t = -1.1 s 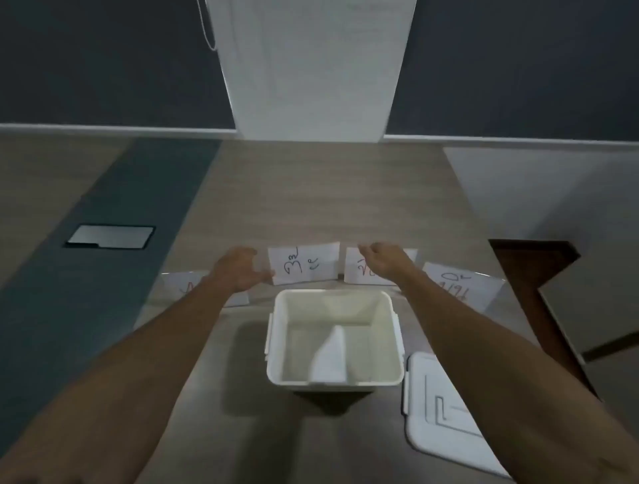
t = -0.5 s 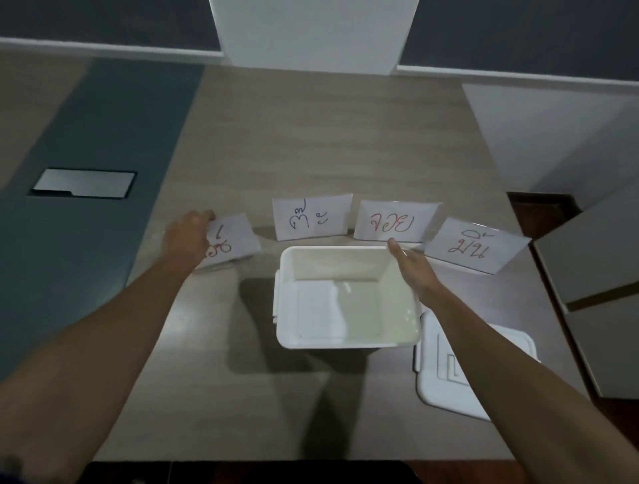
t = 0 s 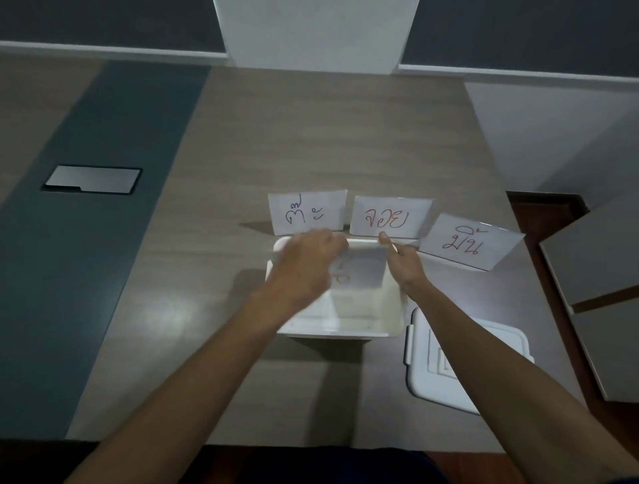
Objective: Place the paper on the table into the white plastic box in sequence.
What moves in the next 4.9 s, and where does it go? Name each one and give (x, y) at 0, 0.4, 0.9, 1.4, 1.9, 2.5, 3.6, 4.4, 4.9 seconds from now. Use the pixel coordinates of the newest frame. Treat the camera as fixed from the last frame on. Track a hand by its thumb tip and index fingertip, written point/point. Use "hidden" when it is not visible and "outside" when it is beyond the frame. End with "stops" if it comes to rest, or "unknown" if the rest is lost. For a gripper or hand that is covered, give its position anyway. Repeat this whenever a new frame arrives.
white name card with red writing: (344, 269) (336, 329) hidden hidden hidden hidden hidden hidden hidden
white name card with dark writing ต๊ะ: (308, 213) (308, 213) (313, 212) (346, 221) (342, 323) hidden hidden hidden hidden
white name card with red writing จอย: (389, 217) (389, 217) (389, 217) (389, 217) (389, 217) (384, 217) (349, 289) (349, 289) hidden
white name card with red writing มิ้น: (469, 242) (469, 242) (469, 242) (469, 242) (469, 242) (469, 242) (469, 242) (370, 222) (340, 294)
left hand: (322, 264)/(338, 246) (356, 303)/(338, 324) (307, 205)/(309, 191) (317, 216)/(325, 215) (341, 306)/(319, 325) (280, 262)/(281, 241) (294, 243)/(297, 222) (302, 236)/(304, 217) (300, 237)/(304, 217)
right hand: (381, 234)/(376, 247) (385, 232)/(377, 251) (388, 230)/(378, 245) (388, 228)/(380, 242) (388, 231)/(381, 241) (401, 202)/(396, 201) (440, 219)/(444, 203) (399, 213)/(399, 203) (358, 270)/(367, 295)

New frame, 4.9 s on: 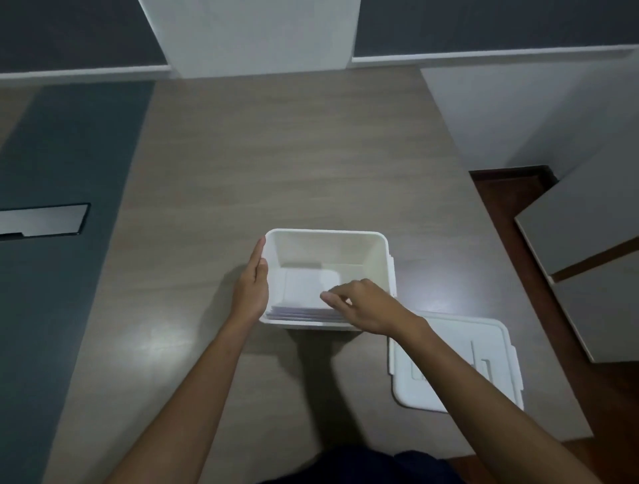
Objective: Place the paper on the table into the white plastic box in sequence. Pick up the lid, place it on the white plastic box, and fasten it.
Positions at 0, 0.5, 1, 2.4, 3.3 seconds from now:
white name card with red writing มิ้น: (315, 313) (293, 308) (293, 308) hidden hidden
white plastic lid: (455, 362) (455, 362) (476, 355) (325, 270) (317, 264)
left hand: (263, 261)/(265, 239) (410, 254)/(396, 228) (443, 337)/(401, 307) (289, 273)/(260, 261) (273, 269)/(252, 262)
right hand: (324, 293)/(337, 318) (465, 337)/(496, 313) (497, 351)/(543, 353) (363, 261)/(390, 245) (355, 252)/(382, 239)

